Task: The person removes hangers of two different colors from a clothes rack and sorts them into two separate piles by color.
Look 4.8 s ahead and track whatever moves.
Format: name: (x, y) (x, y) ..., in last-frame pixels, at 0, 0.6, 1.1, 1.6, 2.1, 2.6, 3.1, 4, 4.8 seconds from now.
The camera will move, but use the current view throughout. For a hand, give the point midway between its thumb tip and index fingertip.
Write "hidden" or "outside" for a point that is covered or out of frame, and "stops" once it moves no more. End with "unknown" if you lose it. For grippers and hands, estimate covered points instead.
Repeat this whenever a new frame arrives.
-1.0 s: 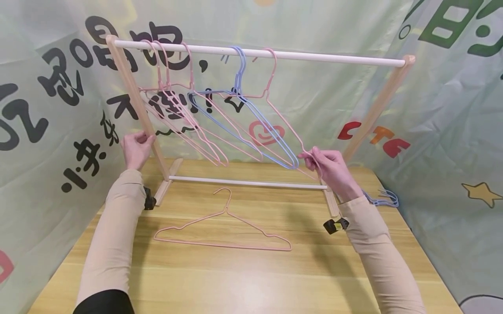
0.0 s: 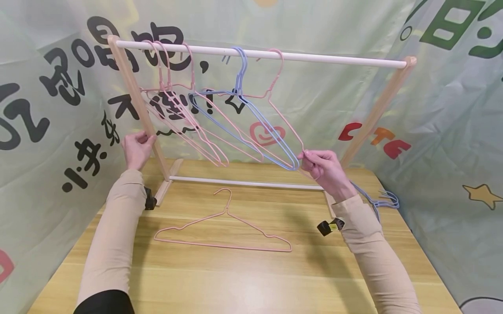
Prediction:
pink wire hanger: (266, 123) (269, 119) (271, 116) (271, 118) (278, 134) (281, 162) (263, 188) (234, 224) (226, 236)
right hand: (308, 155) (313, 157) (313, 158) (313, 161) (321, 174) (322, 192) (313, 213) (290, 234) (278, 242)

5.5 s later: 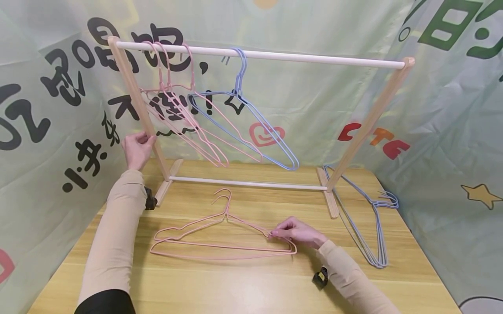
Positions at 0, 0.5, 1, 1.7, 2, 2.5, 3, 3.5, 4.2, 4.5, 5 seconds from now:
blue wire hanger: (245, 121) (245, 121) (245, 121) (246, 121) (255, 122) (263, 125) (266, 121) (265, 117) (265, 110) (266, 109) (268, 113)
right hand: (278, 238) (283, 216) (302, 152) (294, 149) (305, 151) (313, 161) (309, 166) (304, 165) (300, 165) (300, 164) (304, 169)

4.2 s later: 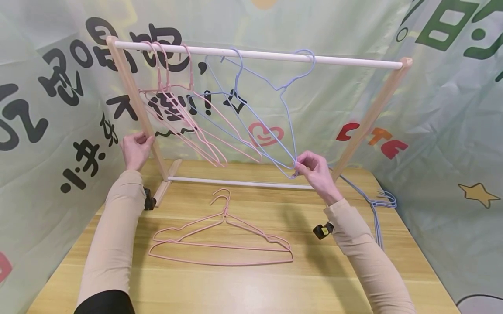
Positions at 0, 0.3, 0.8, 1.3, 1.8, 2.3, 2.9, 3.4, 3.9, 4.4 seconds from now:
blue wire hanger: (264, 110) (265, 109) (267, 114) (284, 133) (308, 150) (358, 154) (403, 161) (389, 177) (371, 190) (365, 206)
right hand: (299, 165) (299, 164) (302, 169) (316, 186) (336, 204) (365, 217) (391, 228) (397, 235) (390, 240) (388, 245)

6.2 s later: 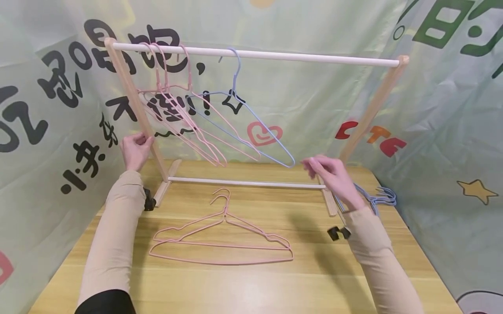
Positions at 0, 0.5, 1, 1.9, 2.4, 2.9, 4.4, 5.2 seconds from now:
blue wire hanger: (239, 120) (237, 120) (239, 120) (239, 118) (236, 115) (234, 112) (267, 141) (306, 155)
right hand: (312, 165) (285, 157) (285, 160) (285, 162) (281, 163) (278, 160) (307, 187) (340, 207)

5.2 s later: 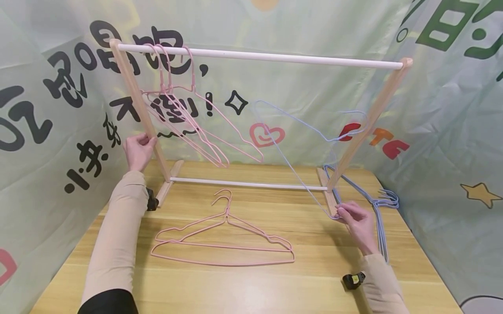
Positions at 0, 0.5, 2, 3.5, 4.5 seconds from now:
blue wire hanger: (308, 157) (354, 160) (382, 177) (364, 211) (364, 211)
right hand: (342, 209) (367, 218) (396, 234) unknown

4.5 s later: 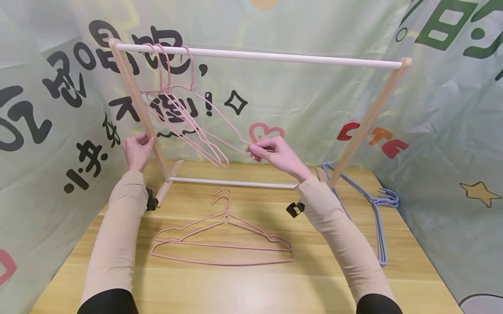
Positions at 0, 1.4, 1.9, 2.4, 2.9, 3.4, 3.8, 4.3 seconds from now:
pink wire hanger: (207, 117) (208, 117) (207, 116) (202, 115) (199, 113) (196, 108) (194, 106) (194, 104)
right hand: (254, 152) (252, 153) (251, 156) (247, 158) (244, 158) (241, 158) stops

